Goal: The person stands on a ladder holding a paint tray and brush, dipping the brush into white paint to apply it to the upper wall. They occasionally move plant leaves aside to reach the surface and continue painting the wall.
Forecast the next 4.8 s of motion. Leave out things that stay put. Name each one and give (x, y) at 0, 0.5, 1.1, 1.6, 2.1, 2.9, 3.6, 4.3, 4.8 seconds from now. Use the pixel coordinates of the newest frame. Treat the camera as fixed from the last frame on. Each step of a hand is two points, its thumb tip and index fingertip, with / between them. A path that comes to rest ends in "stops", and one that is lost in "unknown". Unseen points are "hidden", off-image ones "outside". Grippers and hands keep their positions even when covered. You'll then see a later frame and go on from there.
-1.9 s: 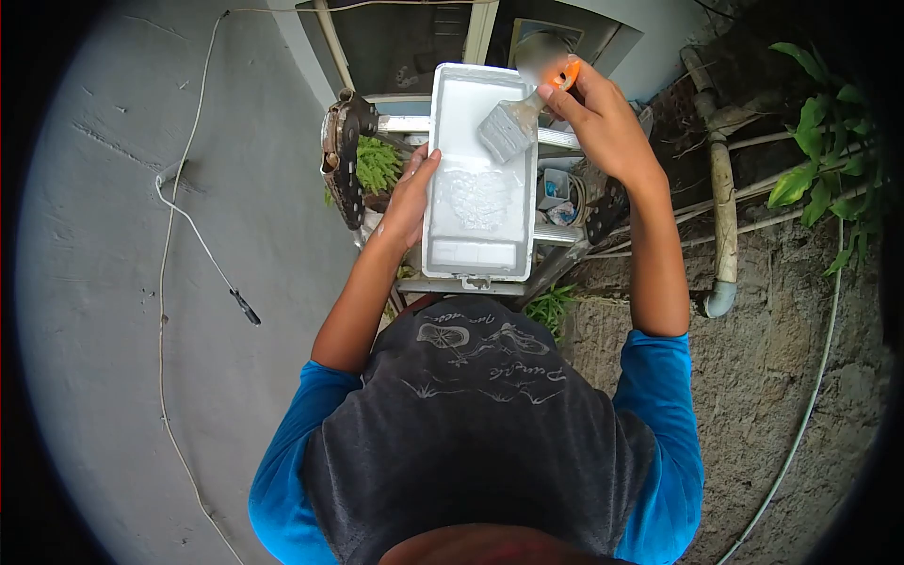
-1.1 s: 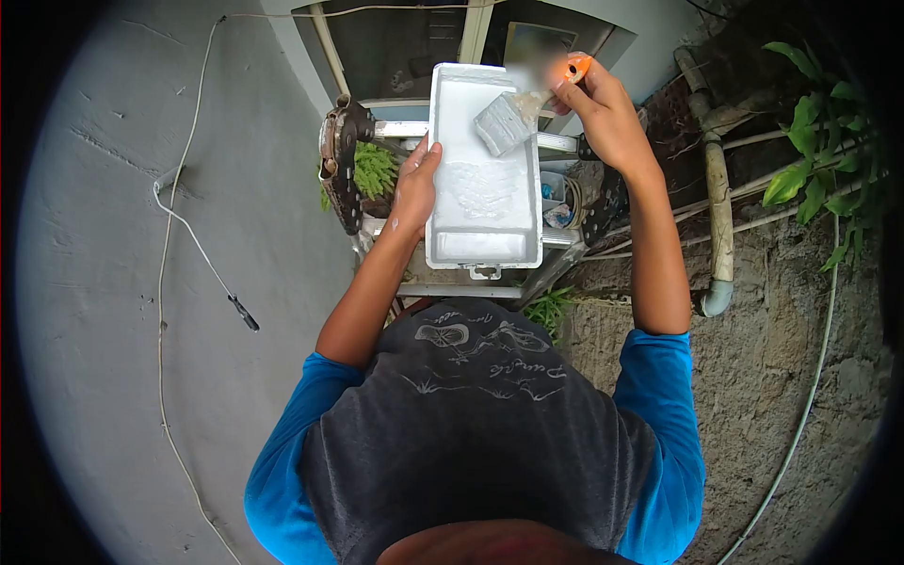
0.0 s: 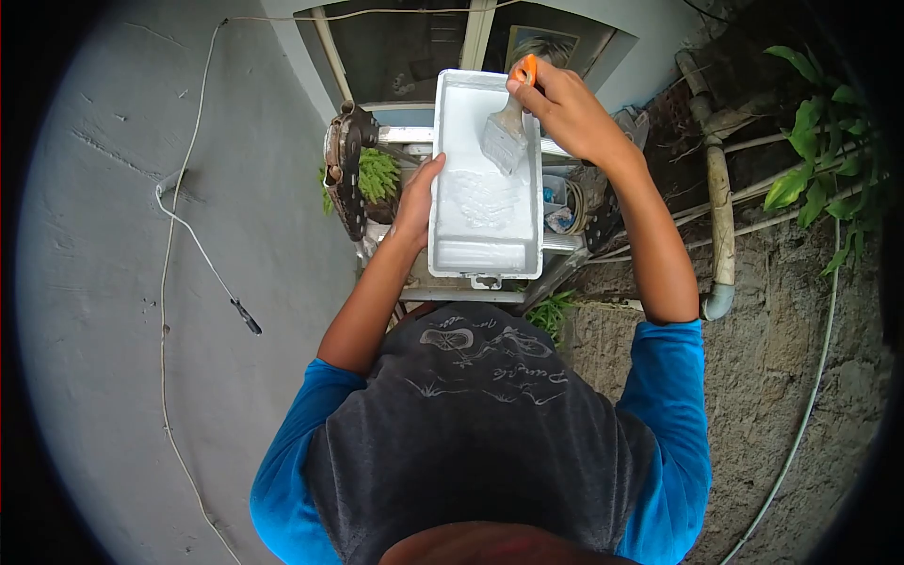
paintbrush with orange-tipped handle: (513, 116) (498, 114) (558, 101) (566, 119) (632, 92) hidden hidden hidden hidden
left hand: (442, 156)/(460, 160) (445, 156)/(447, 138) (443, 160)/(447, 141) (444, 159)/(448, 141) (442, 158)/(440, 145) stops
right hand: (512, 82)/(524, 89) (494, 89)/(504, 90) (593, 75)/(586, 74) (589, 99)/(585, 101) (691, 92)/(674, 90) unknown

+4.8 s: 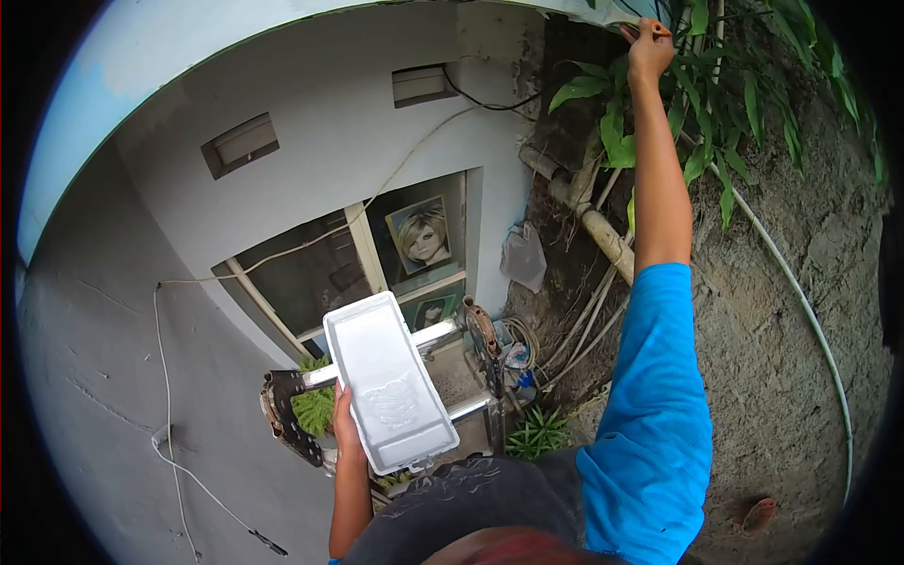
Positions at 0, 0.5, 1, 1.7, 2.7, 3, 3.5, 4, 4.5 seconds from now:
paintbrush with orange-tipped handle: (630, 21) (632, 12) (634, 3) outside outside (350, 2) outside outside hidden
right hand: (645, 20)/(645, 18) outside (653, 0)/(664, 5) outside outside outside outside outside outside

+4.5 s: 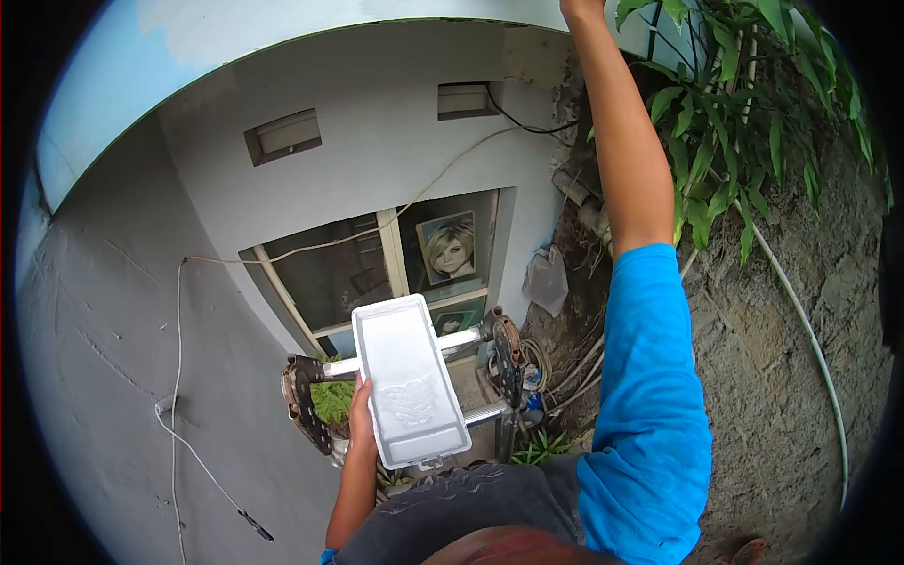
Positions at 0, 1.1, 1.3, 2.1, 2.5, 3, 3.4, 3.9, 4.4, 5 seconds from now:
paintbrush with orange-tipped handle: hidden (625, 7) outside (567, 0) (578, 29) (680, 48) (644, 41) (685, 58) (662, 53) (619, 36)
right hand: outside (651, 6)/(654, 9) outside outside (601, 22)/(601, 25) (696, 49)/(699, 52) (645, 40)/(653, 36) (702, 63)/(708, 64) (666, 57)/(669, 51) (512, 3)/outside

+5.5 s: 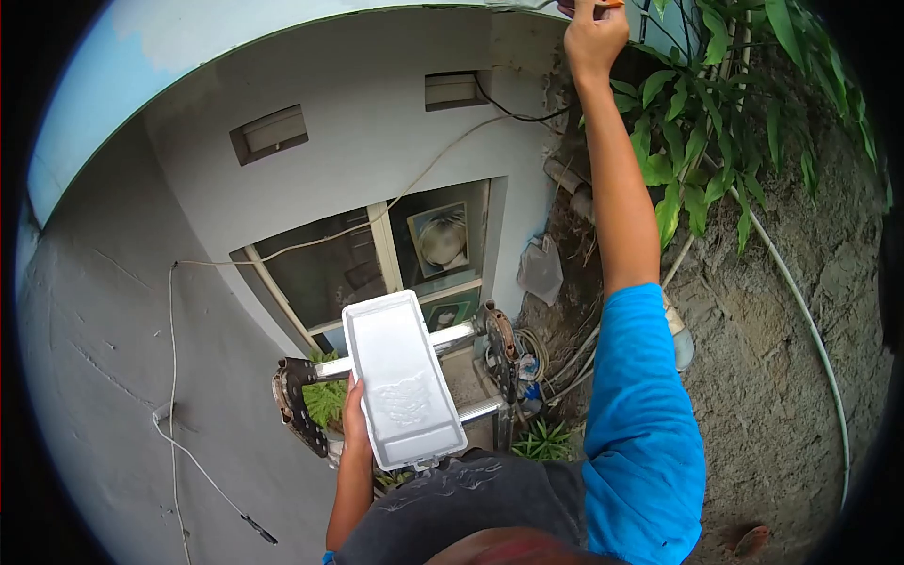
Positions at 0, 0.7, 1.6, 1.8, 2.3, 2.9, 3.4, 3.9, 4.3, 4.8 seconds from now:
paintbrush with orange-tipped handle: (554, 3) outside outside outside outside (450, 122) (443, 312) (439, 356) stops
right hand: outside outside outside outside outside (509, 87)/(500, 85) (477, 286)/(471, 282) (463, 339)/(461, 333) (465, 334)/(464, 328) (476, 347)/(478, 337)

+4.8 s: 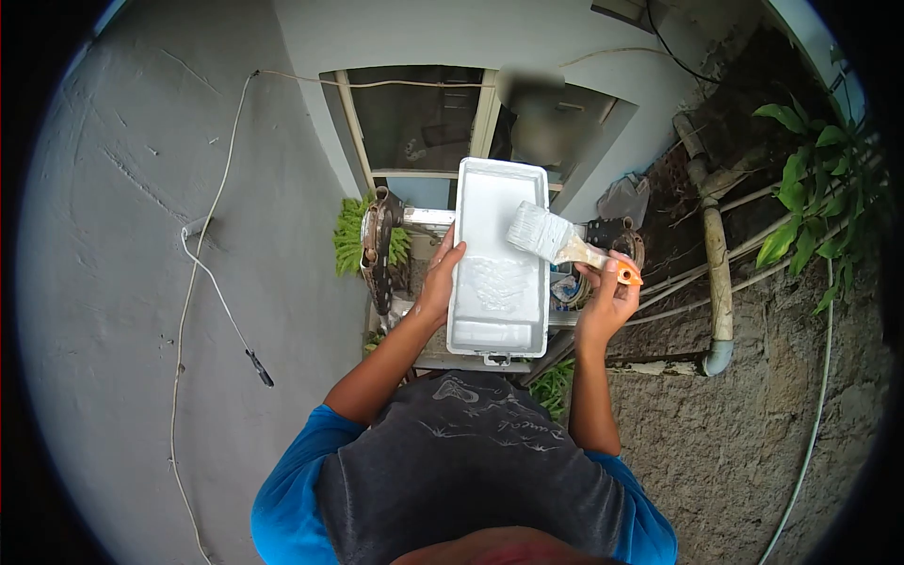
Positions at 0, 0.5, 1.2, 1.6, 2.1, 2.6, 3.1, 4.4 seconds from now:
paintbrush with orange-tipped handle: (572, 247) (578, 250) (525, 197) (523, 199) (530, 199) (544, 217) (548, 221) (567, 219)
right hand: (614, 262)/(614, 252) (623, 259)/(621, 248) (530, 172)/(538, 173) (527, 176)/(533, 178) (536, 181)/(542, 178) (556, 209)/(556, 200) (567, 212)/(564, 202) (597, 207)/(592, 202)

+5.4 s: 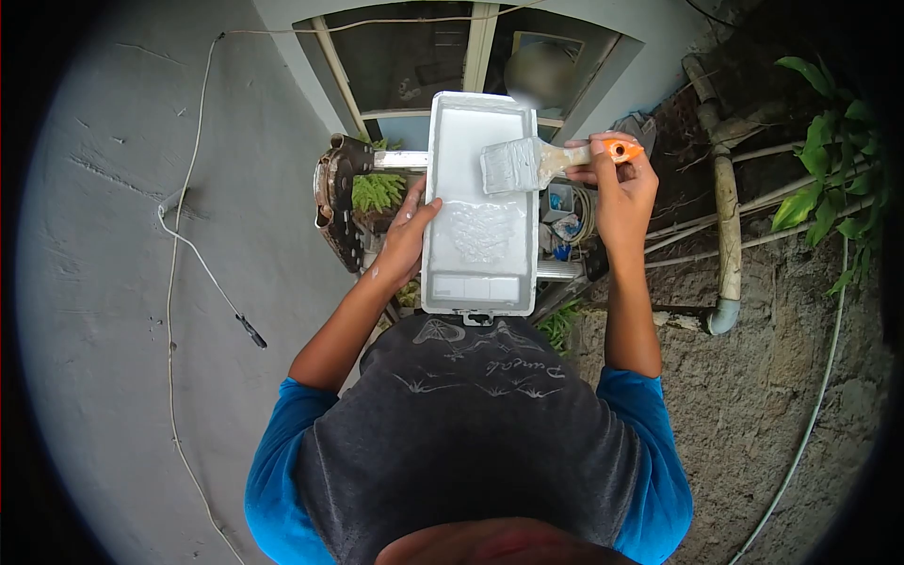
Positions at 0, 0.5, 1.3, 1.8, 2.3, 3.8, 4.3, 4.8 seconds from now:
paintbrush with orange-tipped handle: (557, 160) (556, 156) (559, 155) (563, 155) (555, 161) (560, 160) (556, 165) (542, 178)
left hand: (441, 202)/(431, 182) (439, 207)/(439, 188) (439, 207)/(440, 186) (439, 202)/(440, 184) (439, 203)/(435, 186) (427, 207)/(440, 201) (432, 205)/(443, 198) (436, 207)/(447, 200)
right hand: (596, 142)/(591, 138) (597, 140)/(592, 137) (603, 138)/(598, 134) (607, 139)/(602, 134) (598, 143)/(592, 138) (611, 144)/(603, 139) (605, 150)/(597, 145) (591, 161)/(584, 154)

